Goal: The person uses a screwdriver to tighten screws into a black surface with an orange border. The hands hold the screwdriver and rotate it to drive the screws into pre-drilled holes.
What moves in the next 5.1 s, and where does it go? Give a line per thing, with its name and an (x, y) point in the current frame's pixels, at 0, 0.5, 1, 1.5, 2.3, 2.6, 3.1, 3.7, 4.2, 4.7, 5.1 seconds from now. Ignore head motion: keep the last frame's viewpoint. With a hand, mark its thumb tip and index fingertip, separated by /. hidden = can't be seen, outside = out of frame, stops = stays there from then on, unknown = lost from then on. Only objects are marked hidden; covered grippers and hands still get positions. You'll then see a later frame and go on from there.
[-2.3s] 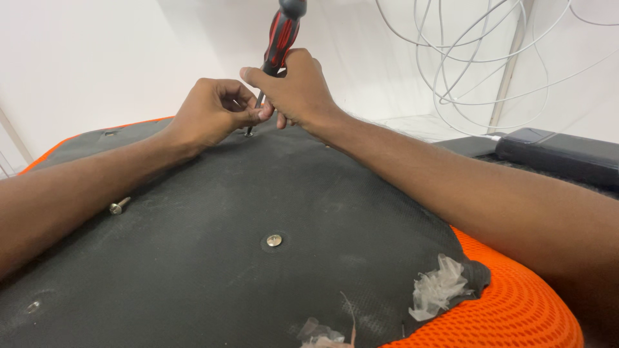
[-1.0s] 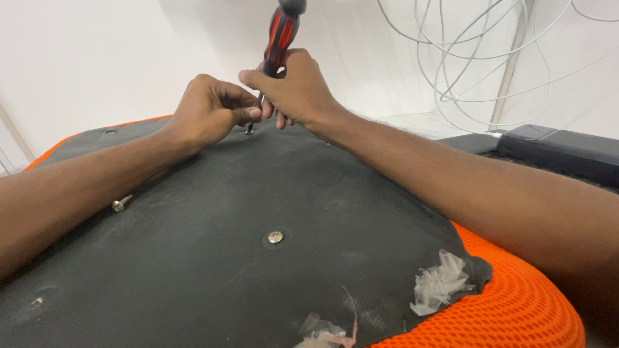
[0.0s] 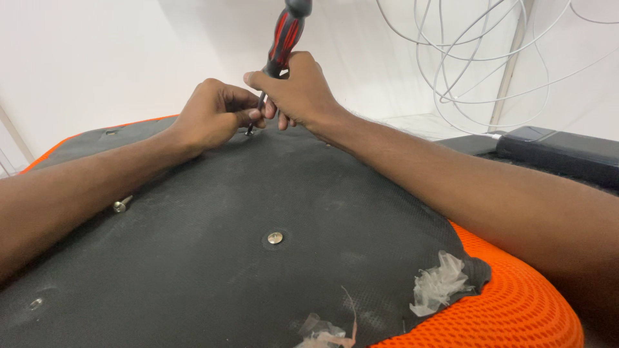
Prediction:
red and black screwdriver: (277, 61) (277, 62) (271, 56) (269, 54) (280, 47) (278, 48) (279, 54) (281, 54) (280, 54) (262, 52) (271, 53)
left hand: (258, 114)/(265, 111) (266, 111)/(259, 112) (253, 105)/(265, 109) (258, 106)/(266, 106) (257, 123)/(262, 123) (261, 128)/(262, 127) (257, 126)/(255, 125) (258, 129)/(254, 119) (258, 127)/(254, 120) (257, 121)/(255, 119) (260, 121)/(256, 121)
right hand: (251, 76)/(264, 93) (249, 81)/(264, 98) (254, 63)/(257, 54) (253, 57)/(261, 58) (264, 44)/(271, 51) (263, 46)/(271, 56) (262, 53)/(273, 62) (265, 53)/(275, 61) (262, 55)/(274, 62) (242, 53)/(257, 61) (259, 41)/(269, 36)

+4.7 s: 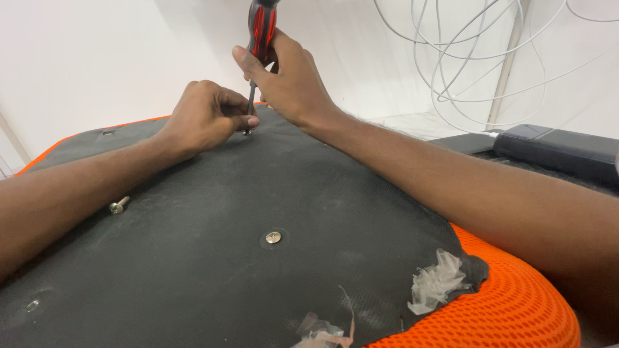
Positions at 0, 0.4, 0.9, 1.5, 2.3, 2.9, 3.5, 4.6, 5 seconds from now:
right hand: (237, 54)/(253, 61) (255, 41)/(265, 36) (243, 56)/(252, 57) (237, 72)/(266, 71) (250, 65)/(261, 60) (251, 66)/(260, 58) (240, 69)/(258, 60) (240, 74)/(255, 69) (242, 68)/(258, 80)

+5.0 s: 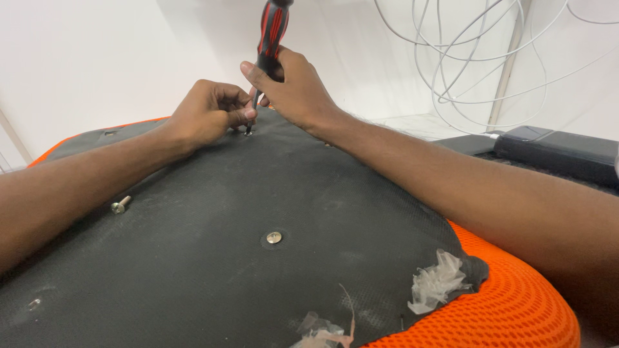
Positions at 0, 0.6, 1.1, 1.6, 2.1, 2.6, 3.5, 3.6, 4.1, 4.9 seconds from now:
red and black screwdriver: (267, 57) (267, 57) (272, 57) (254, 56) (267, 60) (257, 58) (265, 57) (264, 57) (261, 57) (268, 59)
right hand: (243, 67)/(259, 79) (242, 68)/(258, 80) (256, 62)/(266, 67) (244, 68)/(243, 51) (230, 76)/(256, 72) (245, 69)/(243, 57) (237, 72)/(256, 82) (238, 71)/(253, 83) (252, 66)/(249, 50) (246, 73)/(251, 67)

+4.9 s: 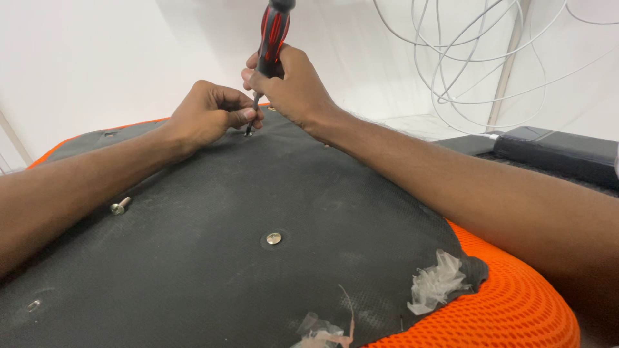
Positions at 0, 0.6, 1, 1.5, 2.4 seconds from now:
red and black screwdriver: (268, 60) (262, 61) (253, 60) (258, 60) (276, 63)
right hand: (245, 74)/(251, 68) (239, 89)/(256, 75) (251, 85)/(250, 61) (242, 90)/(252, 72) (237, 70)/(255, 77)

